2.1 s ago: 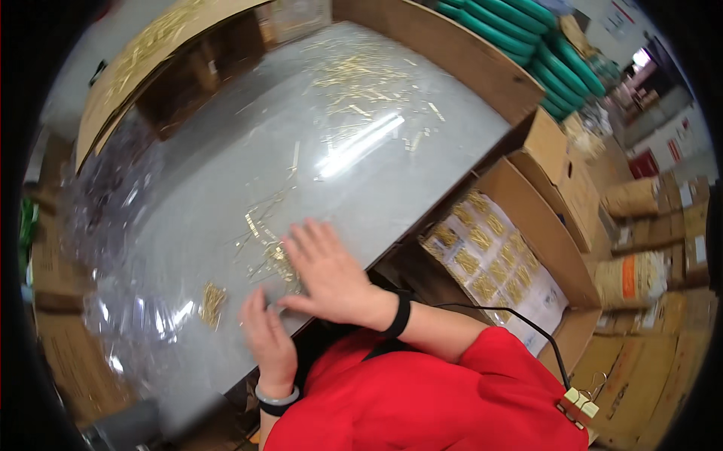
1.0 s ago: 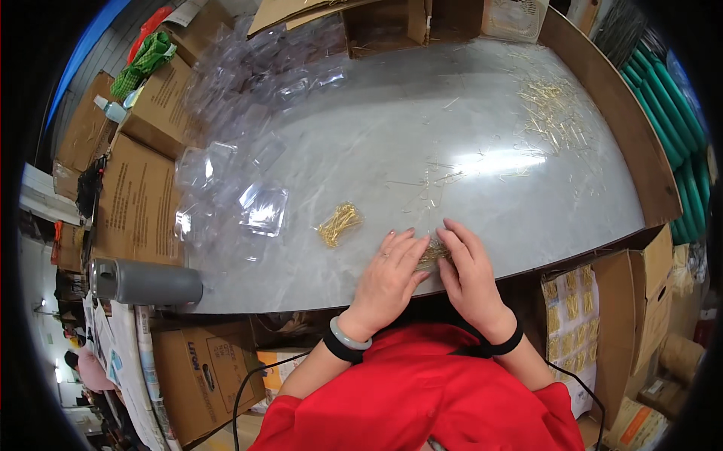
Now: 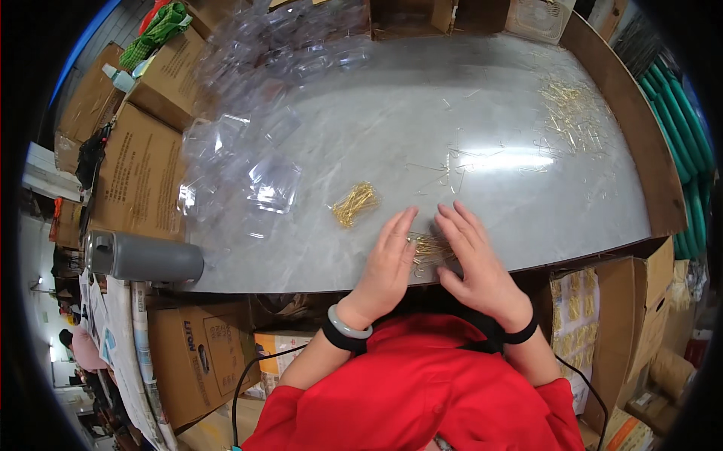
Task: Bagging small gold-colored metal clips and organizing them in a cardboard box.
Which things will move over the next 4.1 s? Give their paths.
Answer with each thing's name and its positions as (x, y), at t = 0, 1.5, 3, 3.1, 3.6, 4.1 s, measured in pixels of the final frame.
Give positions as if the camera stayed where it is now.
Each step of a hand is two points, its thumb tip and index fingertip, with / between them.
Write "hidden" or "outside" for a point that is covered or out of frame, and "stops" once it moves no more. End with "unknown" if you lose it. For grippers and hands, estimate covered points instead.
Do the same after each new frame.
small bunch of gold clips: (428, 249) (417, 245) (443, 251) stops
few loose gold clips: (451, 173) (451, 173) (455, 165) (446, 184) (435, 202) (413, 202)
left hand: (413, 248)/(414, 211) (438, 301)/(408, 241) (429, 263)/(439, 237) stops
right hand: (445, 264)/(439, 217) (431, 269)/(420, 233) (475, 160)/(469, 152) (467, 185)/(458, 177) (491, 147)/(475, 129) (424, 213)/(403, 205)

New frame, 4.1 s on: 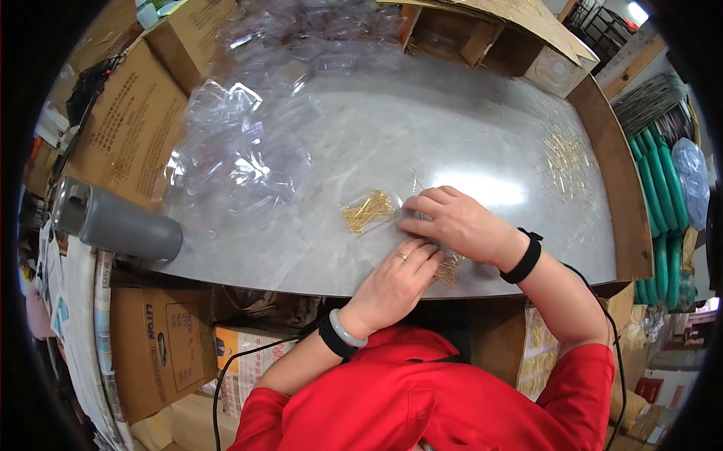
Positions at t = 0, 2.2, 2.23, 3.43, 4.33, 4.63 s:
few loose gold clips: (424, 219) (455, 233) (455, 233) hidden hidden hidden
left hand: (429, 276)/(440, 255) (435, 281)/(440, 226) (435, 281)/(440, 227) (434, 282)/(448, 245) (433, 277)/(445, 246) (431, 278)/(444, 231)
right hand: (432, 231)/(413, 221) (468, 271)/(463, 258) (468, 270)/(462, 256) (470, 285)/(478, 258) (454, 267)/(454, 245) (455, 263)/(453, 231)

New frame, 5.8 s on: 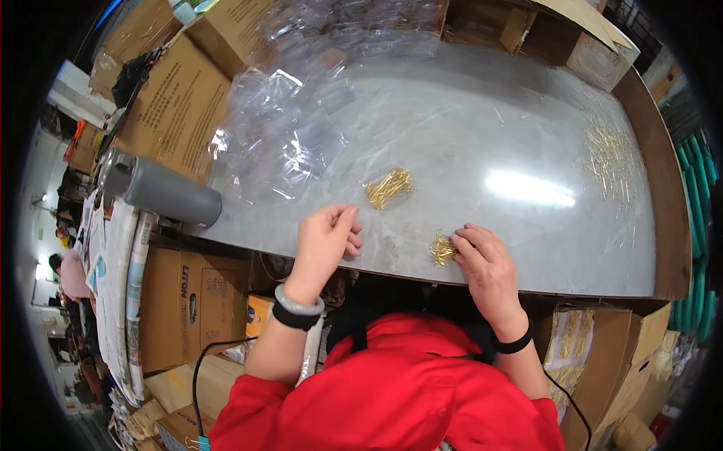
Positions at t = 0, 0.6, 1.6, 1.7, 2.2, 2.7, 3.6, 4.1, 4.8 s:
clear plastic tray of gold clips: (389, 188) (400, 298) (435, 258) (441, 250) (453, 249) (458, 248) (457, 248) (479, 285) (555, 401)
left hand: (355, 211)/(358, 214) (369, 301)/(370, 307) (423, 276)/(418, 273) (423, 273)/(409, 255) (443, 274)/(446, 231) (446, 276)/(450, 233) (446, 275)/(448, 231) (464, 317)/(478, 254) (476, 270)/(501, 230)
right hand: (458, 258)/(458, 239) (459, 260)/(458, 240) (452, 263)/(449, 245) (456, 255)/(456, 233) (455, 282)/(471, 240) (478, 254)/(486, 253) (474, 240)/(484, 221) (502, 266)/(498, 270) (563, 409)/(557, 409)

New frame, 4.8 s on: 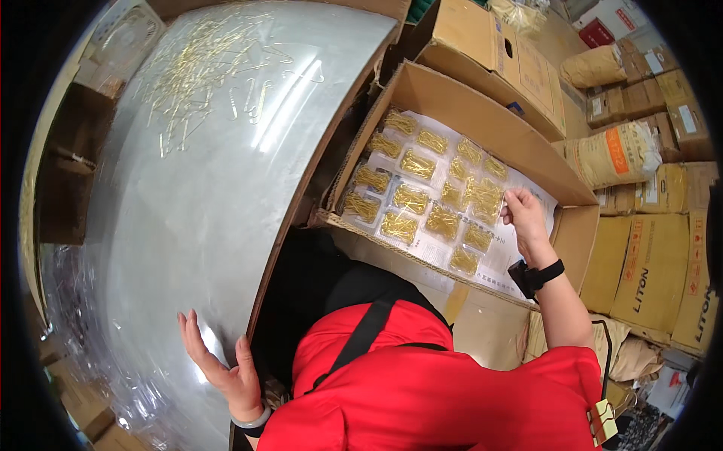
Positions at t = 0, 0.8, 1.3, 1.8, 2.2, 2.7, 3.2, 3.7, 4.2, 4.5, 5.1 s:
clear plastic tray of gold clips: (486, 201) (438, 256) (432, 252) stops
left hand: (234, 337)/(191, 315) (238, 328)/(203, 305) stops
right hand: (505, 190)/(501, 196) (457, 248)/(455, 258) (454, 245)/(454, 255) (437, 258)/(441, 240) (431, 262)/(432, 240) (439, 233)/(447, 195) unknown

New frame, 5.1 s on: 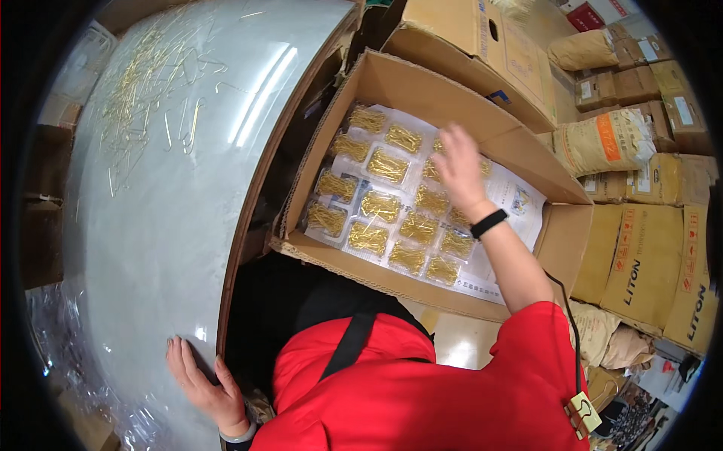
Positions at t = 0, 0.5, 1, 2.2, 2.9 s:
right hand: (433, 157)/(441, 131) (504, 121)/(508, 100) (504, 121)/(507, 99) (475, 233)/(471, 231) (488, 195)/(487, 188)

